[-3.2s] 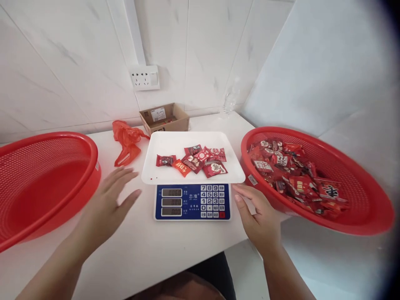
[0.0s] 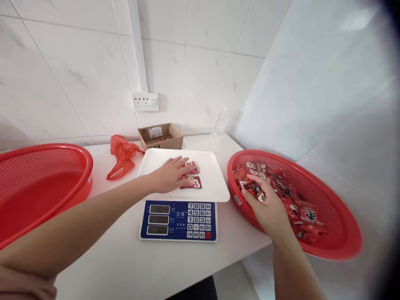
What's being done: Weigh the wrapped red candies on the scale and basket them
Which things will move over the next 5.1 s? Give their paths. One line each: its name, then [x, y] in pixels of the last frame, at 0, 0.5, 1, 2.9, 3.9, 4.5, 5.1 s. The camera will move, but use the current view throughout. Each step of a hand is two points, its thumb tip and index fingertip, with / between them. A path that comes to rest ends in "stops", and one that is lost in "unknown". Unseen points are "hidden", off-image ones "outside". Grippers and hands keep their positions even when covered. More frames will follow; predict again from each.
three small wrapped candies: [255, 191] [257, 193] [256, 193] [197, 174] [183, 177] stops
bunch of red candy packets: [189, 167] [43, 182] stops
right hand: [244, 187]/[246, 176] [243, 189]/[247, 176] [243, 188]/[248, 177] [194, 181]/[191, 164] [190, 184]/[187, 181] [180, 185]/[188, 159] [250, 198]/[247, 177]

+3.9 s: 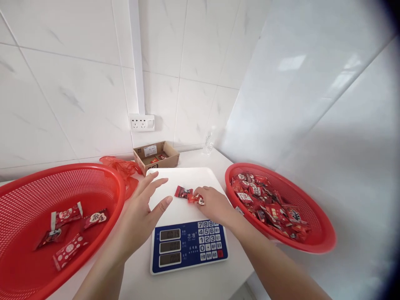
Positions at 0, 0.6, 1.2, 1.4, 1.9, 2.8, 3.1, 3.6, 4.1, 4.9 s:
red and white 喜礼 packet: hidden hidden [243, 196] [246, 198] [251, 175] [204, 224] [201, 235] [193, 228] [202, 239] [202, 237]
left hand: [169, 193]/[168, 180] [171, 196]/[170, 183] [176, 198]/[172, 186] [176, 200]/[171, 186] [184, 206]/[183, 192] [190, 243]/[195, 200] [188, 228]/[184, 204] [186, 215]/[184, 212] [181, 222]/[180, 244] [175, 218]/[173, 241]
right hand: [197, 203]/[193, 199] [189, 205]/[191, 177] [250, 209]/[243, 189] [244, 202]/[243, 197] [251, 178]/[240, 181] [219, 222]/[206, 205] [228, 228]/[217, 201] [208, 228]/[204, 196] [213, 220]/[216, 240] [221, 211]/[228, 238]

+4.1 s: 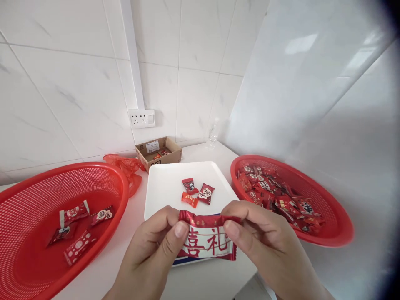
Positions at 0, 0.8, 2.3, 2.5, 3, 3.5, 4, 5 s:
red and white 喜礼 packet: [207, 238] [207, 236] [206, 225] [199, 222] [181, 202] [174, 191] stops
left hand: [183, 220]/[184, 243] [177, 216]/[176, 240] [191, 218]/[195, 226] [195, 218]/[183, 235] [177, 200]/[178, 197] [183, 203]/[181, 188] [184, 204]/[182, 189] unknown
right hand: [219, 217]/[223, 238] [228, 208]/[236, 236] [219, 198]/[219, 224] [212, 196]/[214, 213] [259, 194]/[253, 188] [255, 201]/[251, 189] [267, 176]/[266, 175] [222, 202]/[223, 195]

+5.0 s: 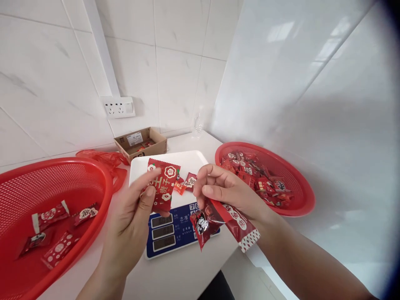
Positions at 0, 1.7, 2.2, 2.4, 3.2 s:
red flower-patterned packet: hidden [176, 205] [160, 201] stops
dark red cartoon candy packet: [204, 223] [197, 242] [213, 221] [224, 248] [240, 266]
long red packet with dotted ends: [238, 223] [220, 248] [236, 226] [249, 262] [258, 259]
right hand: [200, 189]/[202, 182] [180, 212]/[193, 212] [210, 191]/[212, 188] [234, 215]/[235, 207] [280, 281]/[255, 214]

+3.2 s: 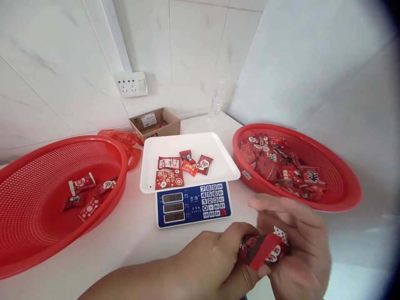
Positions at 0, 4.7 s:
dark red cartoon candy packet: [250, 250] [264, 167]
long red packet with dotted ends: [272, 247] [271, 178]
left hand: [268, 269]/[259, 238] [70, 148]/[63, 138]
right hand: [300, 276]/[277, 201] [263, 168]/[262, 166]

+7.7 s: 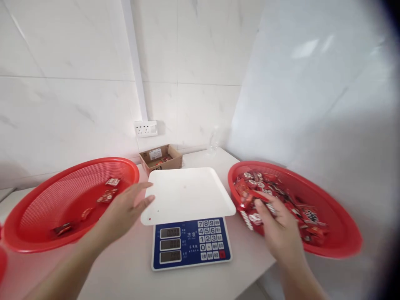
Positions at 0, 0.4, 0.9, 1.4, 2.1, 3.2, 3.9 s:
dark red cartoon candy packet: [249, 201] [201, 207] [176, 204] [176, 191] [170, 189] hidden hidden
long red packet with dotted ends: [255, 216] [211, 224] [197, 229] [199, 212] [196, 225] [177, 196] [177, 198]
left hand: [151, 194]/[152, 186] [201, 210]/[197, 209] [162, 202]/[162, 198] [178, 197]/[180, 191] [176, 217]/[179, 206] [174, 201]/[173, 192] [174, 202]/[173, 190]
right hand: [254, 198]/[253, 195] [214, 199]/[205, 197] [200, 198]/[192, 206] [212, 188]/[201, 189] [213, 217]/[200, 227] [283, 212]/[283, 204] [277, 214]/[278, 206]

